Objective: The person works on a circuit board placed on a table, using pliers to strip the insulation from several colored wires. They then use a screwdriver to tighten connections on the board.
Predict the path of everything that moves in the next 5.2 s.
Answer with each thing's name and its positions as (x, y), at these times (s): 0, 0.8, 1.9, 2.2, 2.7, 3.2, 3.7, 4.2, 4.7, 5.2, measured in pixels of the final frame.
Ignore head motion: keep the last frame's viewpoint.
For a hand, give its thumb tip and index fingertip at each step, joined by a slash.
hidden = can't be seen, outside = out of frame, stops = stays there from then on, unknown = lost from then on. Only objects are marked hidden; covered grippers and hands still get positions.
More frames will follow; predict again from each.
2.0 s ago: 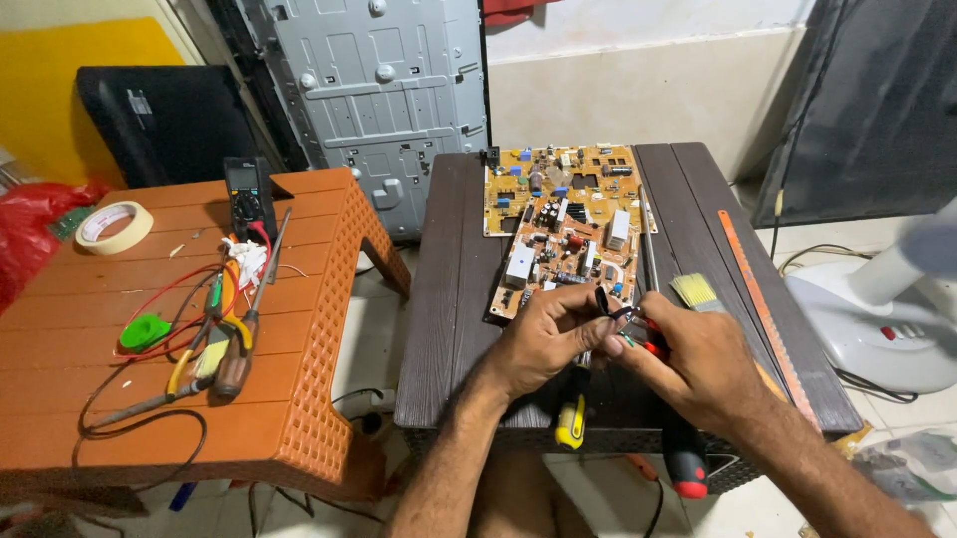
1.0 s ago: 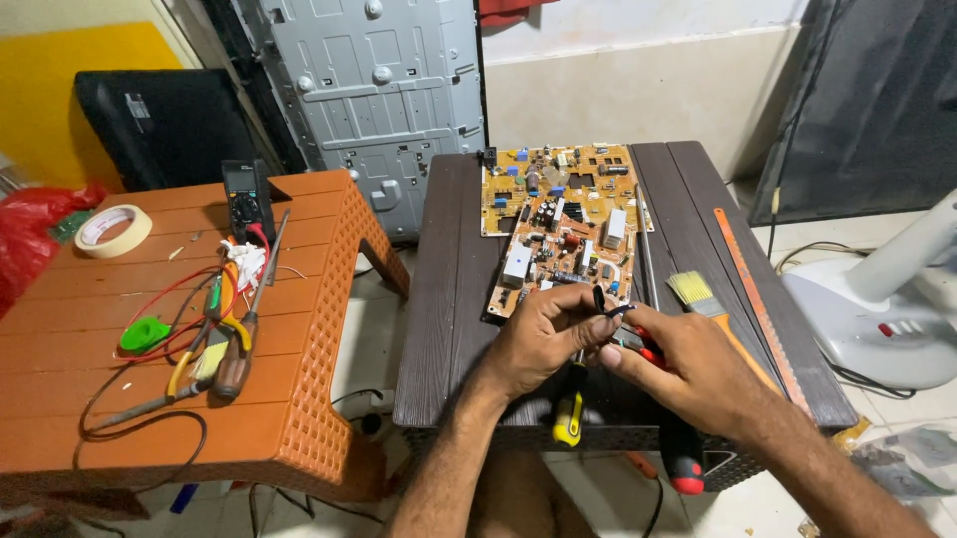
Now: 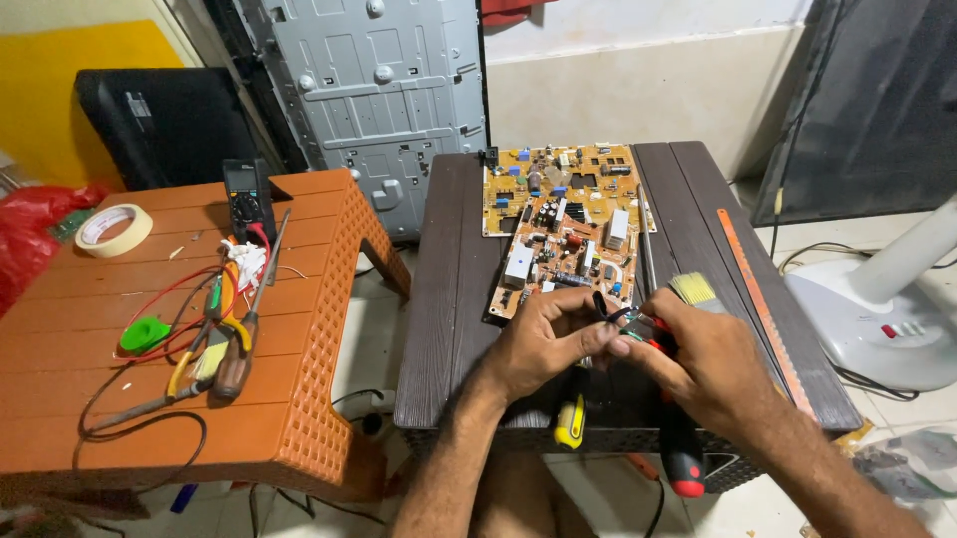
red utility knife: (655, 332) (656, 347) (672, 345) (664, 382) (673, 388) (678, 396) (679, 400) (681, 401) (674, 379) (656, 336)
left hand: (615, 330)/(625, 332) (618, 349)/(624, 334) (616, 330)/(616, 337) (615, 328)/(611, 331) (617, 333)/(606, 334) (621, 344)/(610, 336) (622, 341)/(616, 331) (619, 337)/(617, 332) (615, 324)/(613, 325) (615, 334)/(613, 337)
right hand: (624, 348)/(645, 328) (620, 361)/(671, 364) (627, 346)/(681, 351) (646, 319)/(672, 359) (638, 313)/(645, 364) (643, 311)/(638, 373) (640, 315)/(640, 375) (642, 318)/(650, 386) (639, 310)/(655, 364) (616, 345)/(668, 354)

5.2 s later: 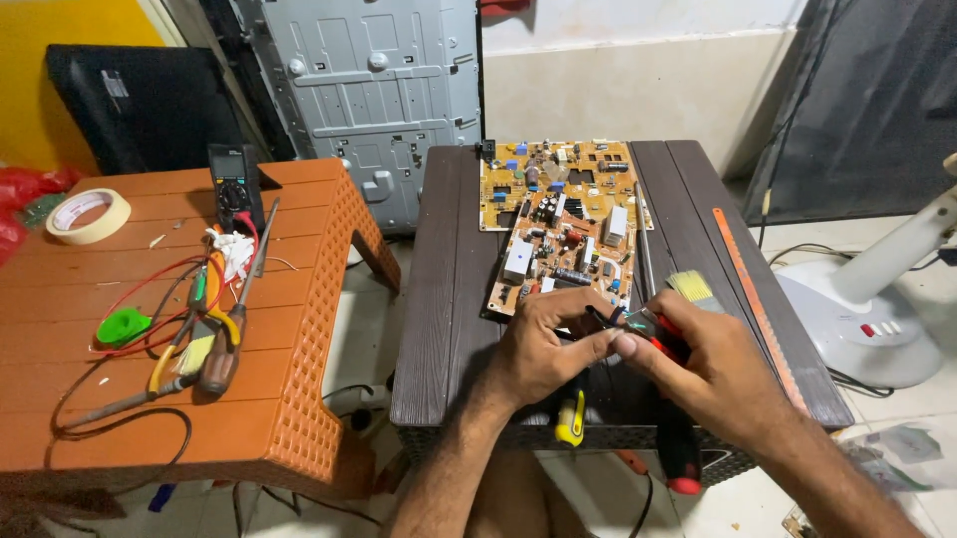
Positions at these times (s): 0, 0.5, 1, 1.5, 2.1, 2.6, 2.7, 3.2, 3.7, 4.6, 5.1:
red utility knife: (659, 335) (657, 342) (655, 347) (660, 335) (684, 273) (695, 302) (697, 307) (720, 300) (722, 287) (718, 354) (720, 364)
bundle of colored wires: (615, 323) (616, 330) (618, 327) (618, 313) (659, 254) (674, 276) (677, 281) (672, 268) stops
left hand: (621, 332)/(619, 335) (627, 339)/(623, 335) (628, 339)/(623, 333) (623, 329)/(632, 318) (658, 260)/(670, 271) (668, 281)/(665, 300) (671, 284)/(664, 305) (666, 267)/(651, 290) (666, 268)/(646, 296) (667, 278)/(678, 282) (671, 285)/(678, 282)
right hand: (619, 343)/(671, 352) (622, 347)/(670, 365) (619, 347)/(661, 370) (624, 337)/(674, 350) (650, 278)/(680, 290) (661, 309)/(694, 311) (663, 314)/(695, 311) (676, 307)/(724, 307) (685, 293)/(715, 287) (706, 278)/(690, 333) (700, 277)/(693, 342)

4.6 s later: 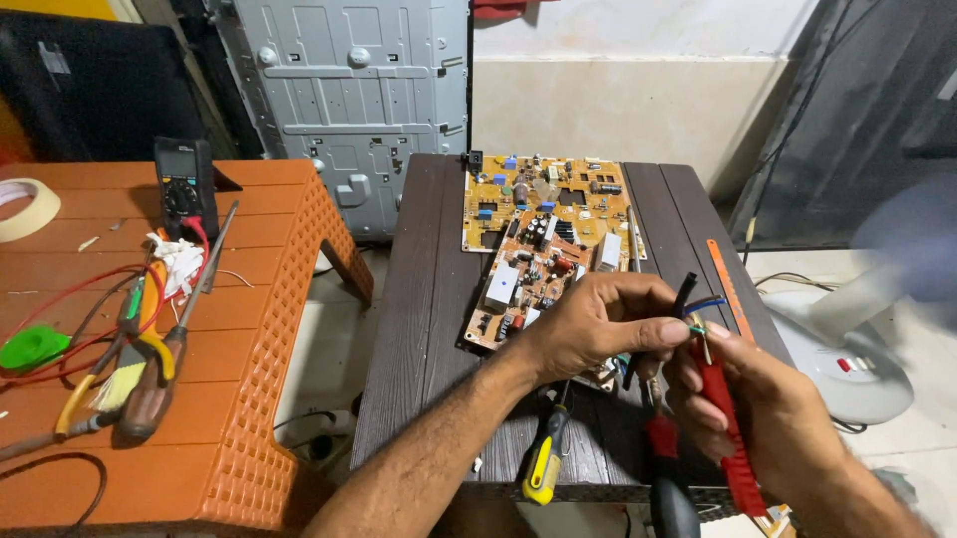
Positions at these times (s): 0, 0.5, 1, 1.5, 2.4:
red utility knife: (724, 415) (728, 430) (723, 411) (737, 342) (723, 356)
bundle of colored wires: (685, 317) (686, 318) (682, 313) (681, 316) (681, 337)
left hand: (678, 334)/(689, 337) (681, 341)/(688, 336) (679, 332)/(678, 337) (676, 326)/(662, 348) (670, 341)/(649, 363)
right hand: (713, 328)/(692, 388) (708, 328)/(698, 401) (709, 328)/(699, 379) (709, 347)/(719, 336) (678, 367)/(716, 344)

